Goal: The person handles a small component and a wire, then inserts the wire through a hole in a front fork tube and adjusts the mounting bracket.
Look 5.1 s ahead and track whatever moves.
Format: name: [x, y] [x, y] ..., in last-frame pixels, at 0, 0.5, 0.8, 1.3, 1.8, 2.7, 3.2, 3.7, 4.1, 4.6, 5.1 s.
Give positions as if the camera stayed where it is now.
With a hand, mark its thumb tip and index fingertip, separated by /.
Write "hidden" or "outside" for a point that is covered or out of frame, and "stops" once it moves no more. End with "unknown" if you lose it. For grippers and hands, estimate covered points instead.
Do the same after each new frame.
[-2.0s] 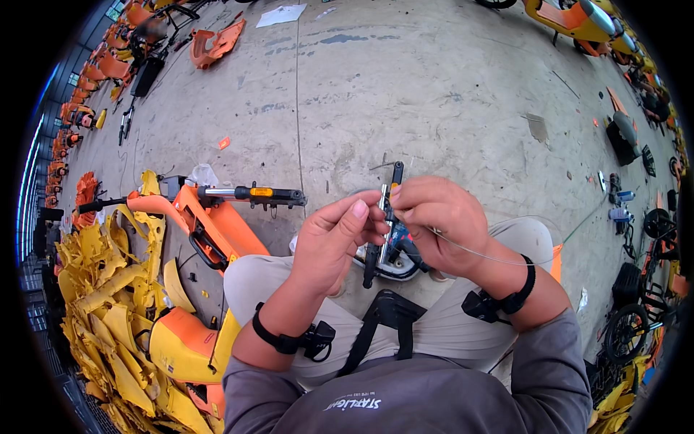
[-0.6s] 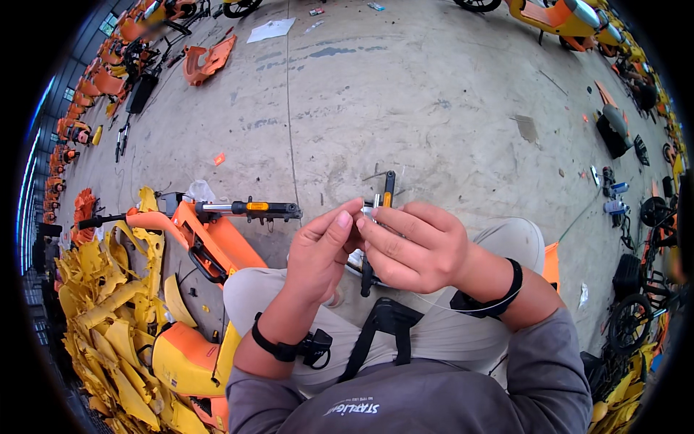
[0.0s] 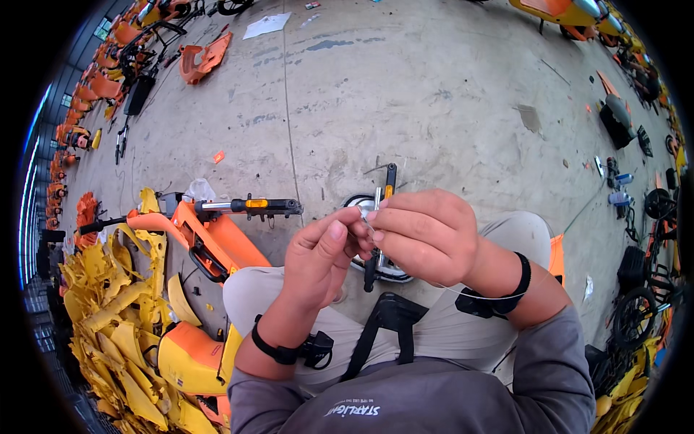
thin metal wire: [477, 296] [476, 299] [476, 300] [481, 302] [478, 298] [357, 203] [355, 200] [364, 195] [393, 187] [406, 182] [415, 194]
left hand: [331, 228]/[355, 211] [330, 230]/[353, 210] [330, 231]/[354, 211] [329, 225]/[354, 215] [330, 225]/[354, 216] [344, 216]/[354, 211] [349, 219]/[350, 212] [340, 213]/[339, 204] [320, 217]/[332, 204] [340, 253]/[338, 239] [350, 257]/[344, 242]
right hand: [383, 242]/[384, 233] [383, 244]/[391, 236] [382, 242]/[392, 236] [388, 246]/[396, 242] [387, 244]/[395, 238] [378, 211]/[383, 208] [363, 193]/[353, 182] [360, 229]/[353, 228] [390, 223]/[385, 226] [383, 246]/[388, 252] [384, 254]/[390, 255]

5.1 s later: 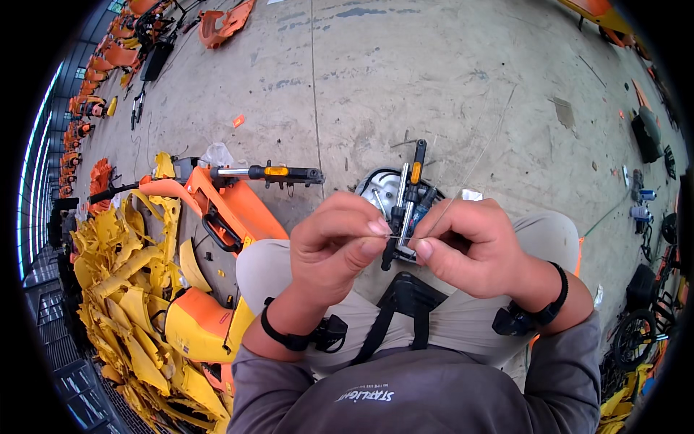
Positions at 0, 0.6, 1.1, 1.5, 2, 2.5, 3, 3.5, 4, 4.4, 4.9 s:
thin metal wire: [461, 187] [460, 192] [463, 192] [468, 196] [467, 198] [465, 197] [467, 203] [468, 204] [452, 211] [415, 207] [419, 194]
left hand: [381, 250]/[377, 233] [386, 253]/[380, 235] [389, 252]/[383, 236] [391, 249]/[386, 234] [391, 249]/[386, 235] [391, 254]/[388, 238] [391, 254]/[387, 241] [395, 259]/[393, 244] [377, 278]/[376, 260] [386, 271]/[368, 231] [394, 247]/[383, 243]
right hand: [419, 248]/[425, 250] [417, 253]/[424, 252] [420, 255]/[427, 255] [422, 257]/[432, 256] [421, 258]/[429, 256] [422, 258]/[433, 257] [424, 256]/[430, 256] [423, 261]/[435, 259] [421, 266]/[432, 265] [413, 260]/[424, 259] [409, 244]/[402, 239]

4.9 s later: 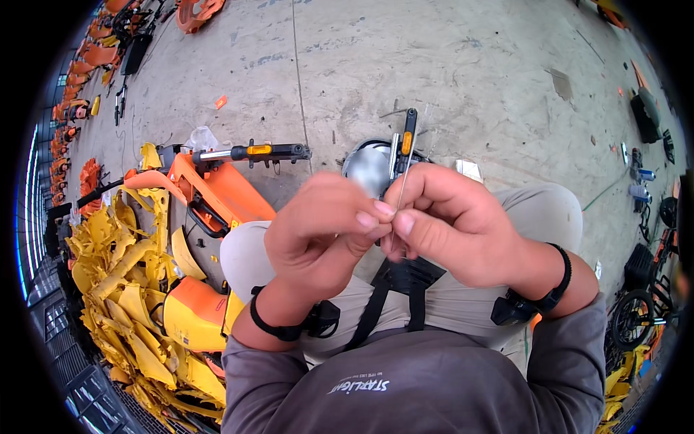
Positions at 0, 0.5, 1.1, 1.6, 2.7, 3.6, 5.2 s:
thin metal wire: [408, 168] [401, 178] [438, 161] [466, 203] [444, 182] [426, 188] [435, 183]
left hand: [381, 230]/[367, 228] [379, 225]/[378, 232] [391, 217]/[387, 202] [369, 222]/[348, 199] [372, 232]/[333, 228] [376, 238]/[339, 246] [372, 233]/[341, 239]
right hand: [398, 227]/[389, 221] [396, 221]/[392, 213] [408, 209]/[407, 190] [400, 219]/[396, 197] [418, 199]/[401, 191] [406, 199]/[378, 212] [394, 213]/[366, 217]

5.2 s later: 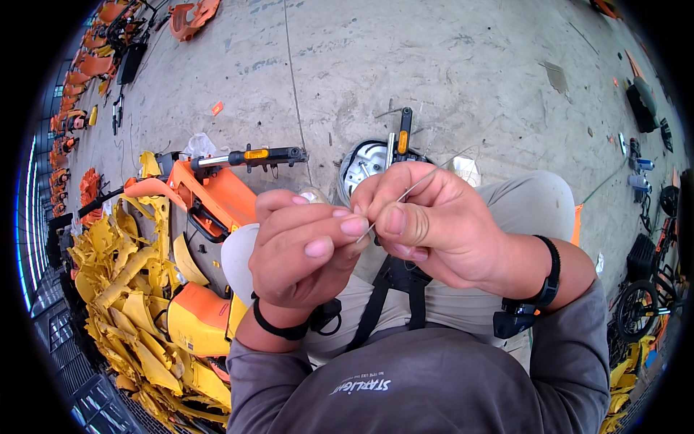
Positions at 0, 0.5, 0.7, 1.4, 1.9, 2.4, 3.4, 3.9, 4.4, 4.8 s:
thin metal wire: [423, 179] [408, 188] [414, 178] [475, 310] [462, 292] [453, 275] [462, 155] [479, 121] [494, 118] hidden
black and chrome fork tube with bracket: [388, 163] [388, 163] [388, 163] [388, 163] [388, 163] [388, 163] [388, 163] [388, 163] [388, 163] [448, 188]
left hand: [365, 232]/[330, 238] [380, 238]/[350, 218] [354, 240]/[332, 218] [323, 242]/[328, 167] [339, 227]/[304, 177] [350, 218]/[309, 179] [318, 131]/[312, 124] [379, 124]/[382, 131] [370, 187]/[357, 197] [361, 209]/[354, 211]
right hand: [383, 211]/[356, 216] [381, 207]/[356, 211] [388, 194]/[366, 199] [391, 257]/[373, 251] [394, 241]/[378, 226] [382, 229]/[381, 215] [433, 65]/[421, 73] [464, 41]/[444, 33] [494, 38]/[466, 15] [490, 31]/[463, 12]

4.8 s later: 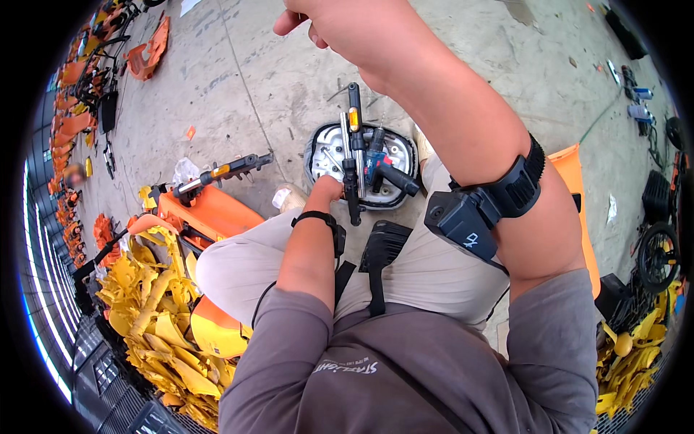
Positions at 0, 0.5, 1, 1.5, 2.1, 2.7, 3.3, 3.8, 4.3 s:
thin metal wire: hidden hidden hidden hidden hidden [242, 144] [252, 148] [256, 135] [264, 154]
black and chrome fork tube with bracket: [349, 169] [314, 162] [199, 180] [146, 226] [165, 152] [172, 191] [141, 210] [171, 203] [184, 193]
left hand: [341, 192]/[335, 195] [303, 163]/[300, 163] [188, 170]/[188, 169] [149, 241]/[134, 216] [241, 178]/[254, 110] [215, 154]/[227, 149] [199, 182]/[206, 166] [223, 166]/[231, 161] [236, 170]/[252, 159]
right hand: outside [291, 3]/outside [274, 129]/[297, 98] [273, 142]/[283, 131] [269, 162]/[292, 158] [261, 147]/[255, 137] [257, 134]/[246, 128] [277, 123]/[268, 119] [262, 146]/[254, 125]

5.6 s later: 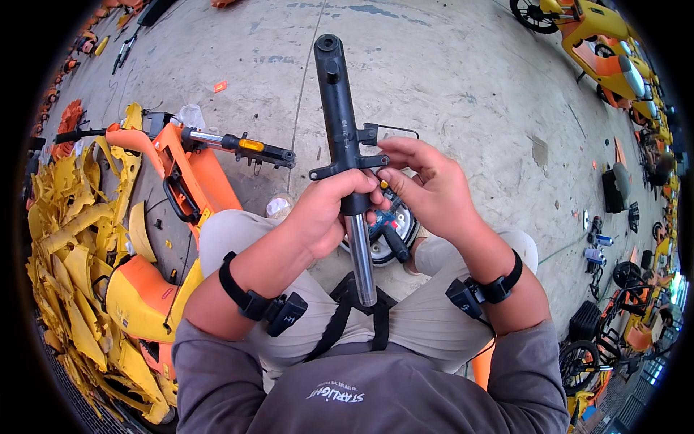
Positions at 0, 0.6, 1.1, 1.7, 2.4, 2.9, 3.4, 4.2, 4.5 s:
thin metal wire: [380, 174] [432, 141] [491, 172] [494, 178] [487, 184] [468, 164] [458, 141] [440, 109] [439, 108]
black and chrome fork tube with bracket: [348, 165] [346, 167] [347, 172] [350, 176] [342, 174] [318, 158] [295, 149] [275, 148] [279, 148]
left hand: [369, 178]/[375, 180] [367, 177]/[368, 178] [367, 181]/[368, 184] [368, 189]/[370, 194] [361, 185]/[366, 182] [339, 174]/[349, 146] [311, 164]/[336, 133] [278, 154]/[305, 119] [296, 144]/[313, 126]
right hand: [382, 172]/[379, 152] [457, 136]/[450, 128] [578, 130]/[570, 122] [607, 155]/[604, 144] [591, 160]/[590, 161] [573, 161]/[575, 160] [565, 152]/[565, 150] [544, 132]/[544, 127] [547, 129]/[545, 126]

